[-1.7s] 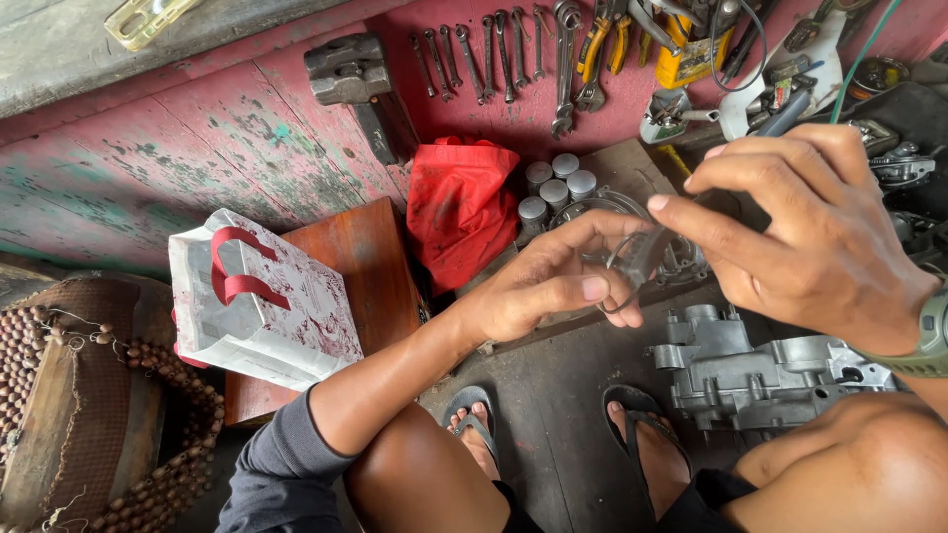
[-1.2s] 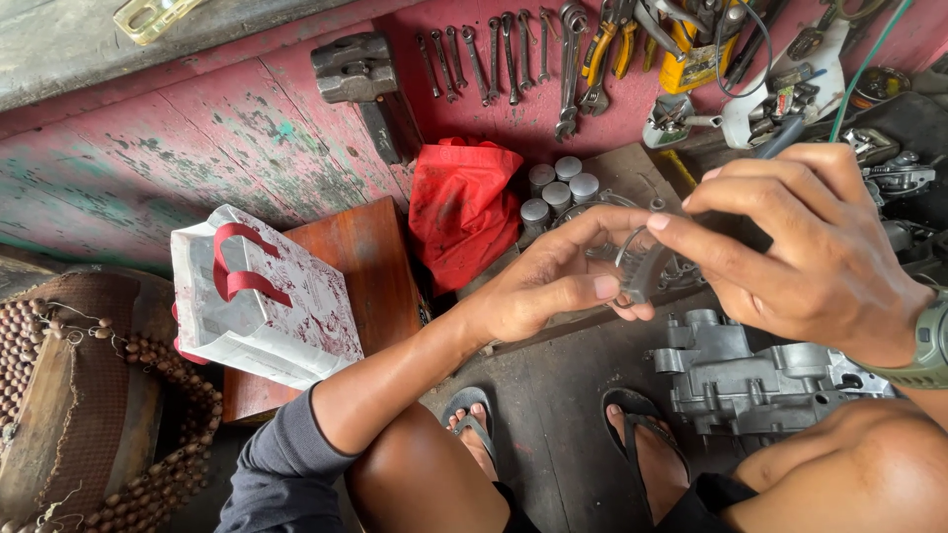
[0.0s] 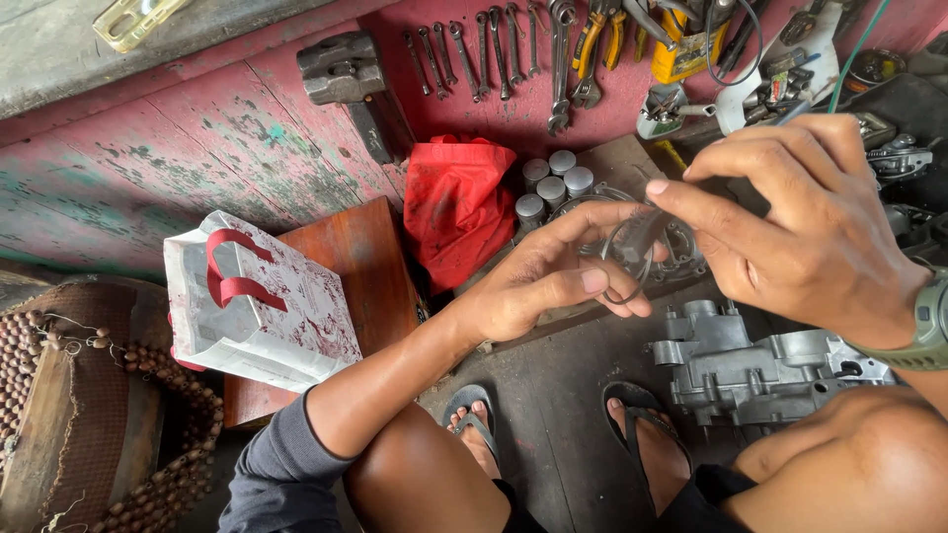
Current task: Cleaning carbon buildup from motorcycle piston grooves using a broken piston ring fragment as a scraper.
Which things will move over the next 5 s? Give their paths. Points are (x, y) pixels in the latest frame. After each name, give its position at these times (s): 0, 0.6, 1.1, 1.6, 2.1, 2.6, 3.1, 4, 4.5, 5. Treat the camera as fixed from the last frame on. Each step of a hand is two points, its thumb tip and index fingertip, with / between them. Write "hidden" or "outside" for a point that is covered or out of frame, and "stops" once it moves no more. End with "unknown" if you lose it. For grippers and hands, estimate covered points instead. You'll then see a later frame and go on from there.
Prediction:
metal scraper with blue-gray handle: (704, 191) (702, 190) (703, 188) (704, 186) (709, 193) (704, 199) (704, 197) (706, 199) (701, 197) (695, 209)
left hand: (600, 282)/(644, 212) (597, 269)/(643, 210) (604, 277)/(642, 201) (617, 305)/(643, 208) (619, 303)/(647, 216) (618, 312)/(648, 212) (624, 317)/(650, 217) (624, 310)/(650, 226) (625, 321)/(651, 220) (626, 318)/(648, 215)
right hand: (699, 199)/(656, 184) (705, 190)/(659, 181) (704, 189)/(664, 179) (710, 193)/(667, 181) (700, 203)/(662, 194) (698, 207)/(657, 194) (705, 205)/(657, 191) (712, 211)/(658, 196) (707, 209)/(655, 198) (703, 217)/(646, 212)

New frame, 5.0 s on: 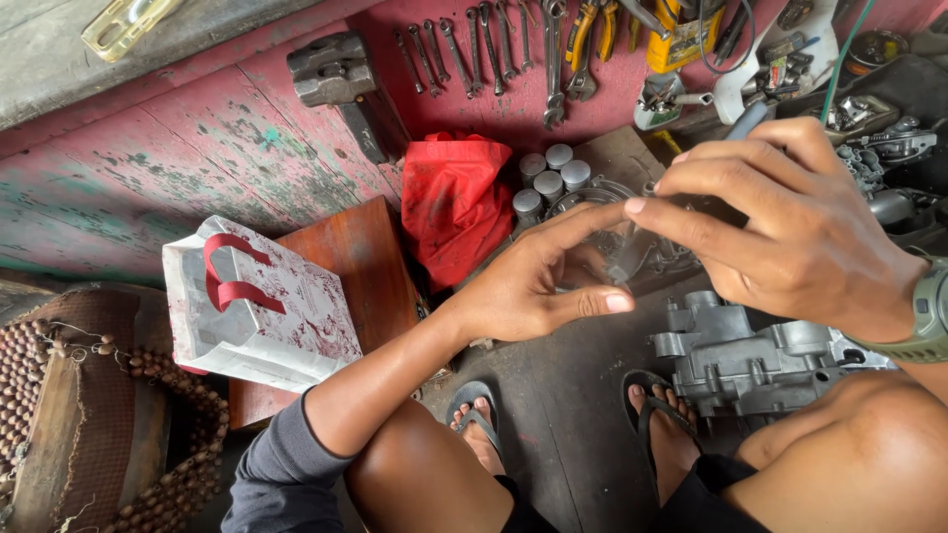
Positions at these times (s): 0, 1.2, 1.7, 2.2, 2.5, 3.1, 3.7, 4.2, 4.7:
left hand: (620, 309)/(638, 205) (621, 319)/(642, 224) (612, 319)/(634, 223) stops
right hand: (694, 205)/(635, 202) (697, 221)/(648, 204) (708, 204)/(653, 190) (687, 230)/(642, 210) (689, 241)/(635, 216) (686, 231)/(643, 210) (686, 232)/(641, 209) (685, 215)/(646, 199) (682, 234)/(632, 213)

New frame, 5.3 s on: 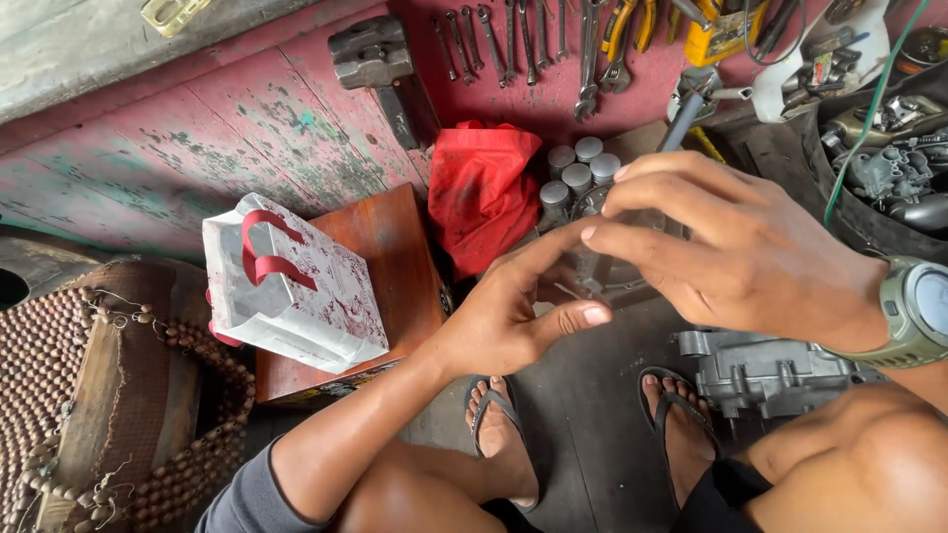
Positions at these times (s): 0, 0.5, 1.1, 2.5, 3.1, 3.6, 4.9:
thin metal piston ring: (595, 269) (612, 245) (631, 262) (663, 267) (669, 267) (669, 278) (666, 275)
metal scraper with blue-gray handle: (641, 190) (664, 177) (695, 197) (717, 188) (724, 190) (724, 204) (722, 202)
left hand: (599, 322)/(602, 225) (615, 301)/(619, 206) (630, 315)/(646, 230) (661, 320)/(673, 231) (663, 323)/(681, 237) (664, 329)/(683, 244) (662, 328)/(679, 235)
right hand: (641, 250)/(596, 225) (660, 226)/(621, 196) (690, 238)/(664, 217) (716, 221)/(682, 205) (712, 233)/(680, 212) (720, 257)/(681, 228) (714, 255)/(674, 230)

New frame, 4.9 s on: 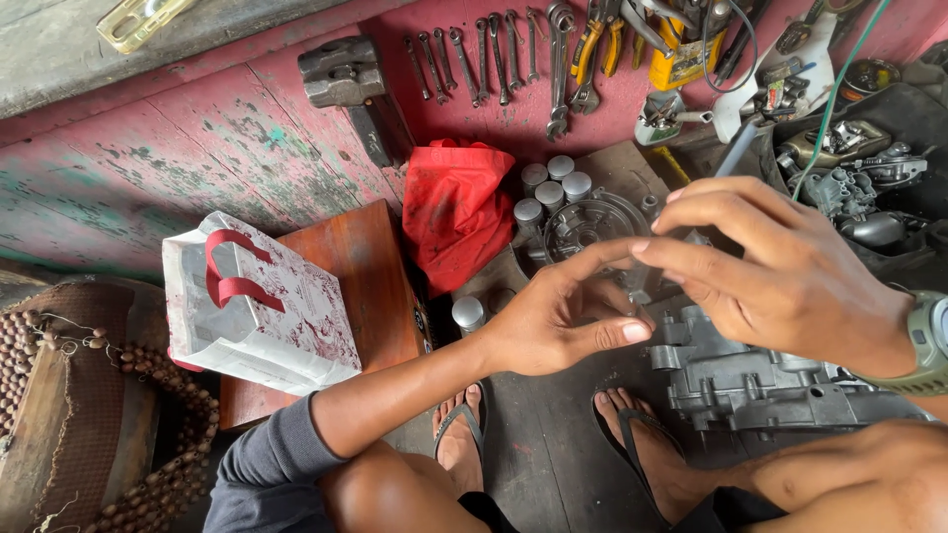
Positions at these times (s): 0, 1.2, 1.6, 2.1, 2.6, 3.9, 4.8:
left hand: (636, 339)/(649, 248) (623, 317)/(646, 249) (633, 333)/(649, 249) (633, 341)/(647, 247) (632, 332)/(648, 243) (632, 341)/(655, 253) (628, 331)/(648, 246)
right hand: (683, 267)/(644, 243) (680, 245)/(646, 227) (682, 251)/(647, 230) (680, 253)/(649, 234) (684, 244)/(653, 221) (690, 250)/(659, 229) (682, 246)/(653, 222)

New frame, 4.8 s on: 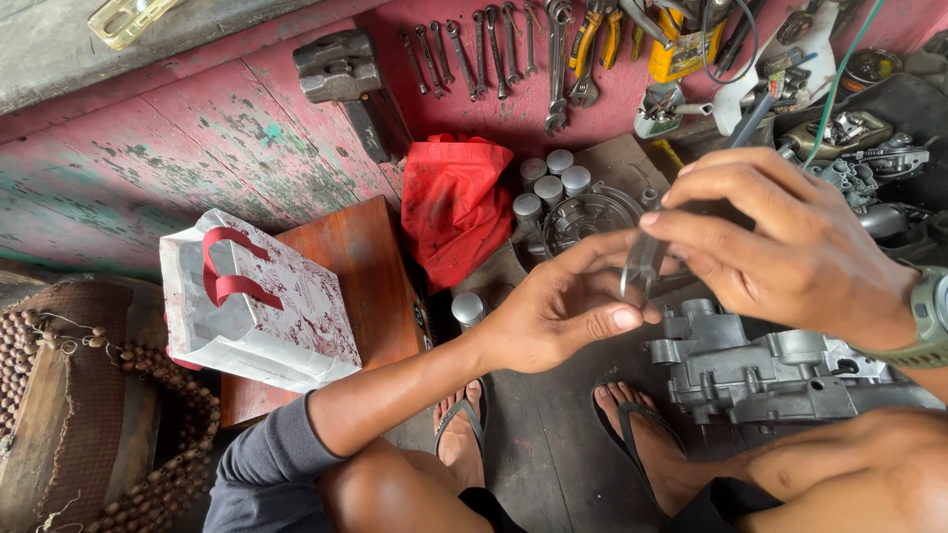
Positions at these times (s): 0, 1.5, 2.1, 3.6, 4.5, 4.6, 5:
metal scraper with blue-gray handle: (698, 197) (690, 205) (691, 201) (687, 214) (689, 214) (692, 200) (697, 195)
right hand: (683, 238)/(654, 215) (683, 253)/(650, 232) (683, 253)/(649, 232) (690, 268)/(645, 245) (685, 264)/(646, 242) (690, 241)/(652, 225) (690, 239)/(656, 225)

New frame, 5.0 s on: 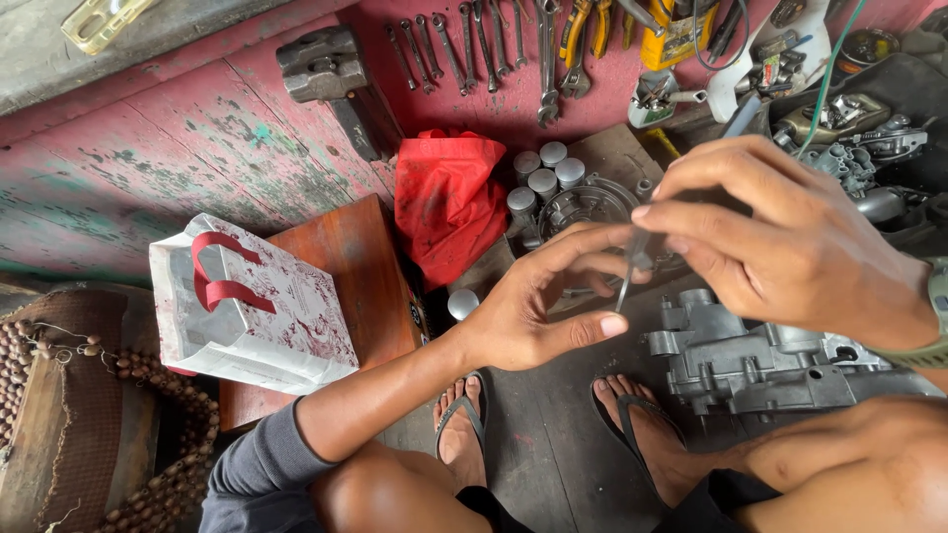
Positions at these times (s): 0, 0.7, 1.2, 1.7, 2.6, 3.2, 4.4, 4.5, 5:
metal scraper with blue-gray handle: (687, 188) (687, 194) (697, 182) (683, 186) (680, 195) (676, 199) (672, 204) (681, 188) (669, 202)
left hand: (618, 331)/(634, 236) (614, 338)/(620, 215) (617, 328)/(632, 227) (618, 323)/(631, 228) (617, 319)/(629, 225) (619, 313)/(633, 226) stops
right hand: (681, 233)/(646, 220) (676, 253)/(640, 225) (677, 229)/(648, 206) (674, 242)/(639, 215) (667, 245)/(634, 221) (671, 254)/(633, 229) (666, 258)/(626, 232) (674, 237)/(642, 217) (670, 258)/(627, 236)

